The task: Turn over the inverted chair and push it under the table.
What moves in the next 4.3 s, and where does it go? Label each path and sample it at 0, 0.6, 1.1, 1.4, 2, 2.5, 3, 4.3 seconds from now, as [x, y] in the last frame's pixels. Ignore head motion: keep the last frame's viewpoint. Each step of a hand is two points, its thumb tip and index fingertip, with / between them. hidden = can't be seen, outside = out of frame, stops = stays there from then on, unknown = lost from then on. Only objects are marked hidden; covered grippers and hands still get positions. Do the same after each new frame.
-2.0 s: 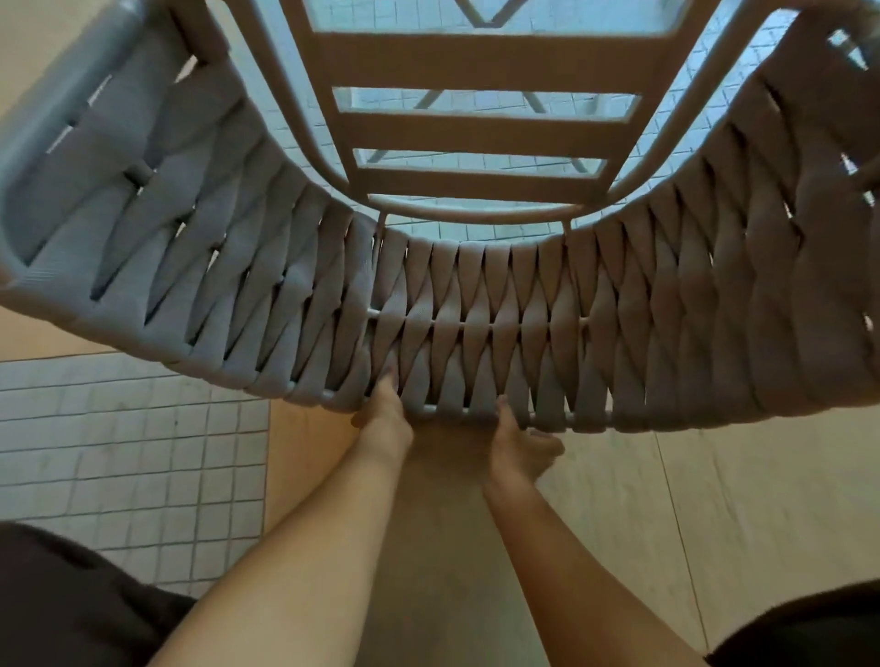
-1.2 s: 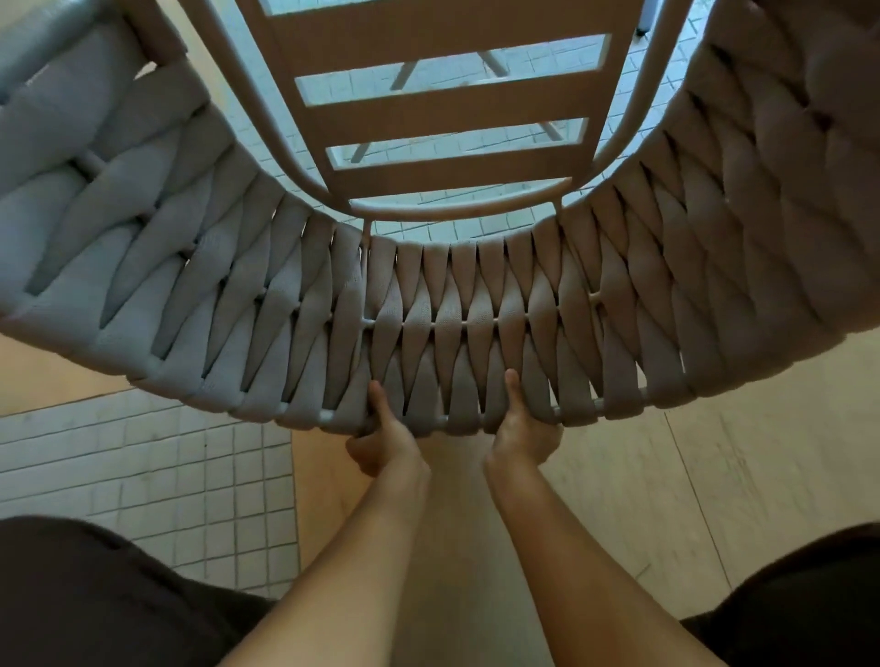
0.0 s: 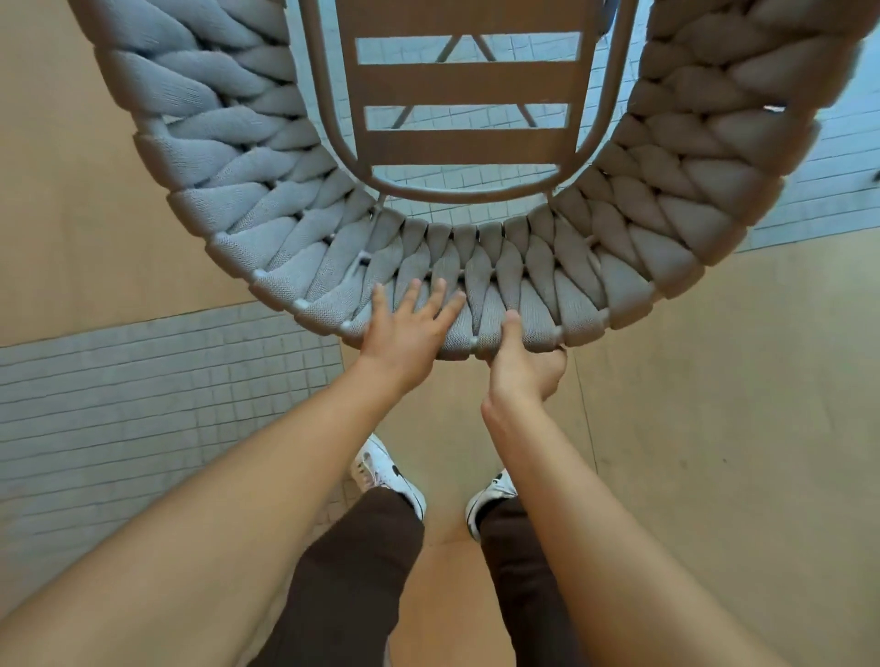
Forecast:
woven chair with slatted seat: [465, 165] [434, 58] outside outside outside outside outside outside
left hand: [413, 334]/[458, 282] [364, 274]/[423, 235] [323, 151]/[377, 140] [349, 124]/[373, 88] [363, 42]/[379, 27] outside outside outside
right hand: [512, 310]/[535, 328] [439, 297]/[451, 256] [379, 173]/[414, 164] [374, 104]/[418, 107] [381, 40]/[426, 51] outside outside outside

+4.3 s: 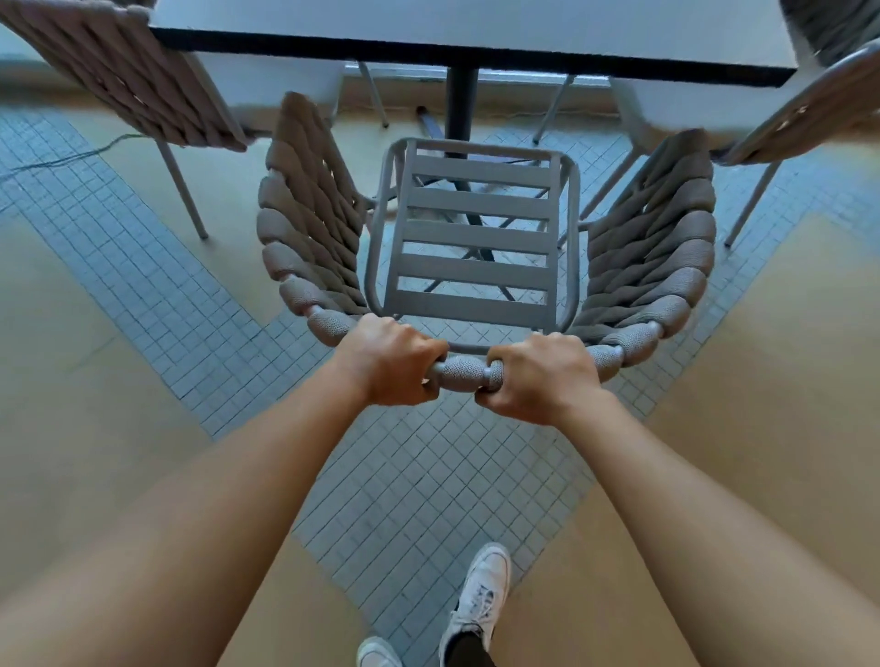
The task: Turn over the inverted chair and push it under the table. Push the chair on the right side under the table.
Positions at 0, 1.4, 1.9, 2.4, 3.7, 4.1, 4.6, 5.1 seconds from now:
woven chair with slatted seat: [477, 250] [474, 219] [476, 220] [473, 221] [434, 200] stops
left hand: [436, 377]/[431, 358] [490, 332]/[476, 297] [445, 290]/[344, 299] [434, 287]/[334, 299] [872, 323]/[815, 258] outside outside outside
right hand: [473, 392]/[492, 369] [498, 333]/[513, 317] [546, 293]/[573, 300] [539, 298]/[564, 304] outside outside outside outside

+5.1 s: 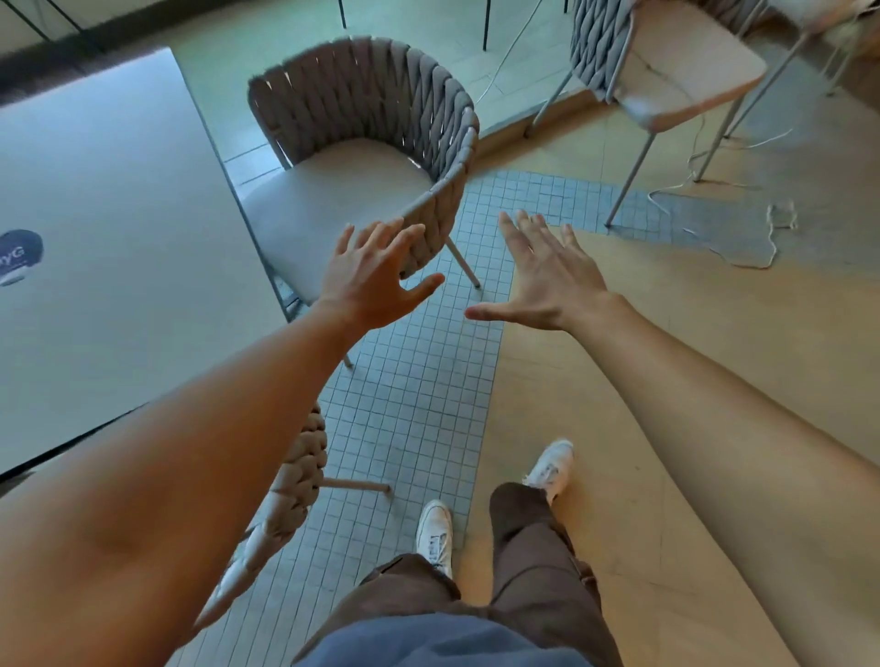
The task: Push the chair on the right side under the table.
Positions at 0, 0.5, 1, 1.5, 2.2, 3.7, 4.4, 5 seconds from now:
woven chair with cushioned seat: [360, 179] [360, 179] [360, 179] [360, 179] [360, 179] [356, 188] [350, 196] [335, 198]
left hand: [439, 279]/[416, 227] [500, 190]/[465, 155] [477, 156]/[438, 137] [465, 126]/[422, 119] [485, 152]/[440, 158] [459, 185]/[442, 197] [460, 132]/[443, 144] [438, 131]/[421, 141]
right hand: [464, 309]/[507, 208] [527, 201]/[537, 113] [508, 146]/[502, 72] [475, 110]/[455, 56] [484, 129]/[430, 113] [469, 164]/[462, 150] [453, 115]/[442, 114] [433, 125]/[418, 122]

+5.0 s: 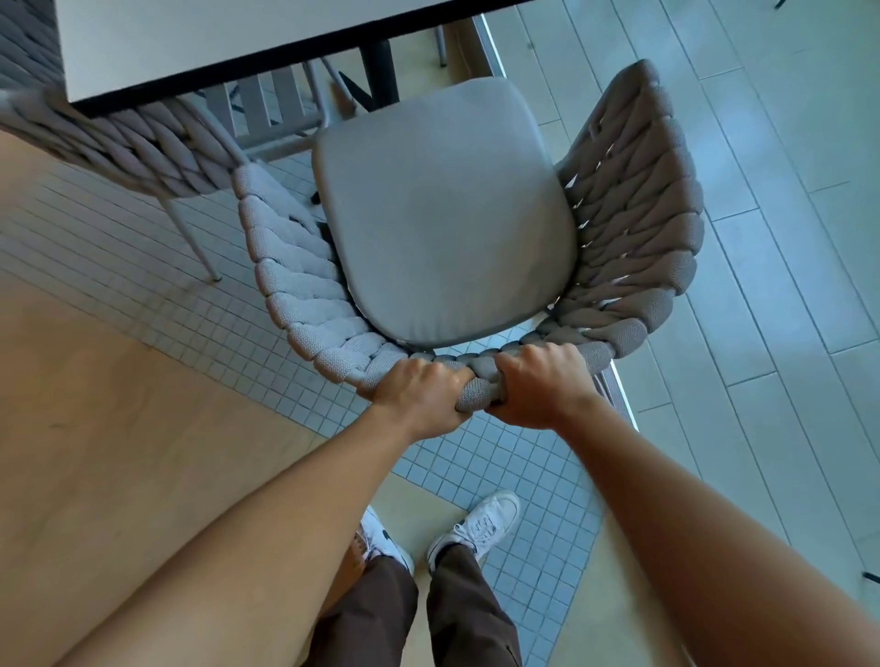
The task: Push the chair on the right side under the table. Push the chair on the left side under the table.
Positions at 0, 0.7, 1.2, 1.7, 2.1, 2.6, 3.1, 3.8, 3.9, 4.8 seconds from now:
left hand: [471, 402]/[470, 370] [443, 410]/[447, 375] [478, 414]/[475, 379] [476, 409]/[474, 374] [471, 419]/[464, 375] [355, 409]/[339, 347] outside outside outside outside
right hand: [480, 396]/[507, 372] [464, 407]/[486, 387] [525, 413]/[551, 385] [523, 409]/[548, 376] [507, 418]/[532, 380] [408, 406]/[447, 344] [34, 399]/[131, 294] outside outside outside

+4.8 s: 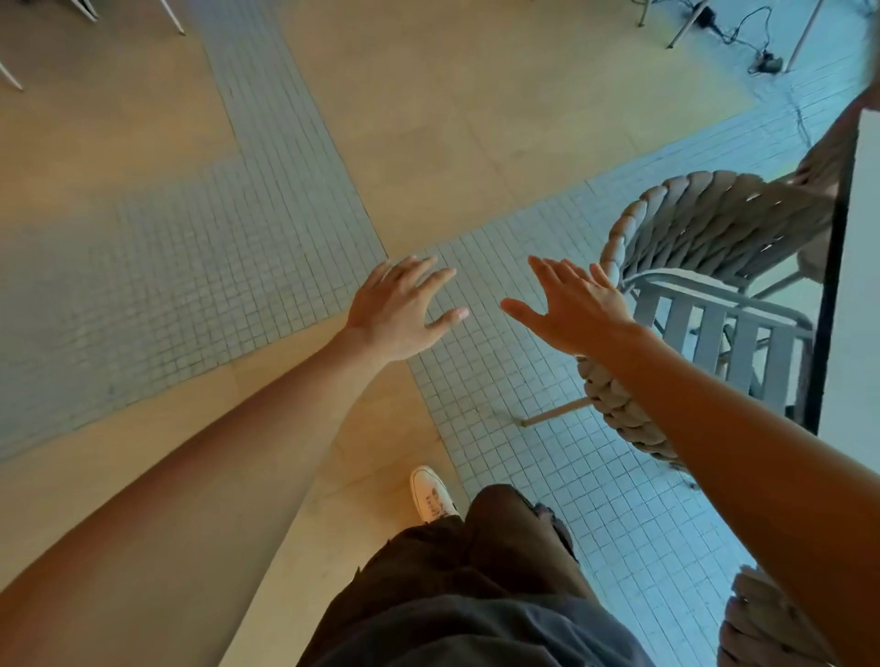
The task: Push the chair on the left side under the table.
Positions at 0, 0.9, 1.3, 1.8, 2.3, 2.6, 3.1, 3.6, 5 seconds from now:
woven chair with cushioned seat: [832, 165] [832, 165] [832, 165] [832, 165] [832, 165] [832, 165] [832, 165] [832, 165] outside
left hand: [463, 308]/[447, 265] [510, 68]/[506, 47] outside outside outside outside outside outside outside
right hand: [506, 300]/[535, 254] [548, 71]/[582, 59] [572, 9]/[615, 8] outside outside outside outside outside outside

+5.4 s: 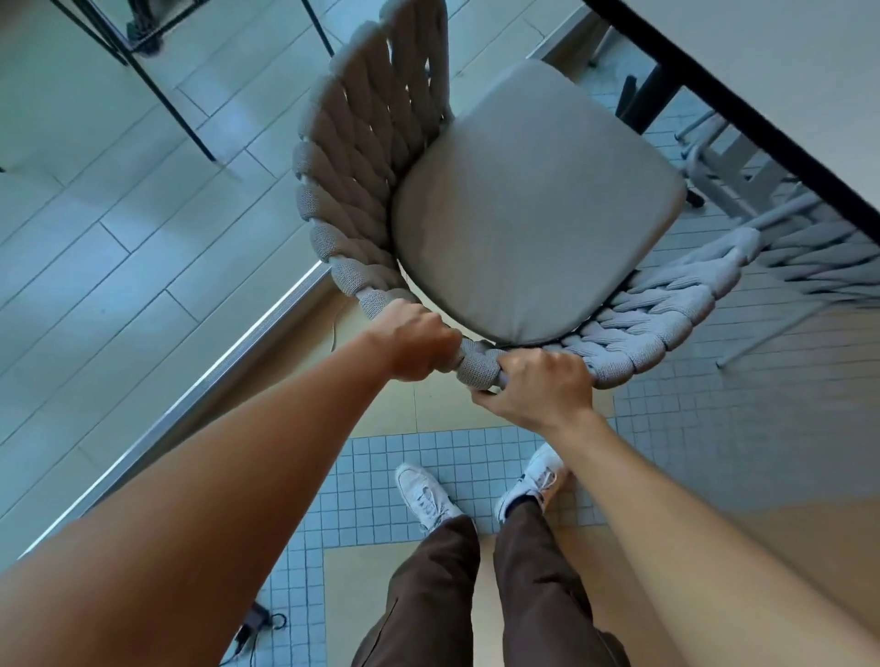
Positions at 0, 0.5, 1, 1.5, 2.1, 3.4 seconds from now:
woven chair with cushioned seat: [512, 220] [517, 221] [520, 195] [517, 186] [517, 186] [535, 177]
left hand: [442, 352]/[445, 343] [452, 358]/[453, 352] [450, 320]/[459, 305] [407, 285]/[416, 276] [506, 357]/[513, 313] [572, 346]/[533, 313]
right hand: [478, 398]/[512, 383] [483, 406]/[521, 389] [473, 355]/[495, 321] [466, 347]/[494, 326] [555, 358]/[570, 316] [601, 366]/[601, 314]

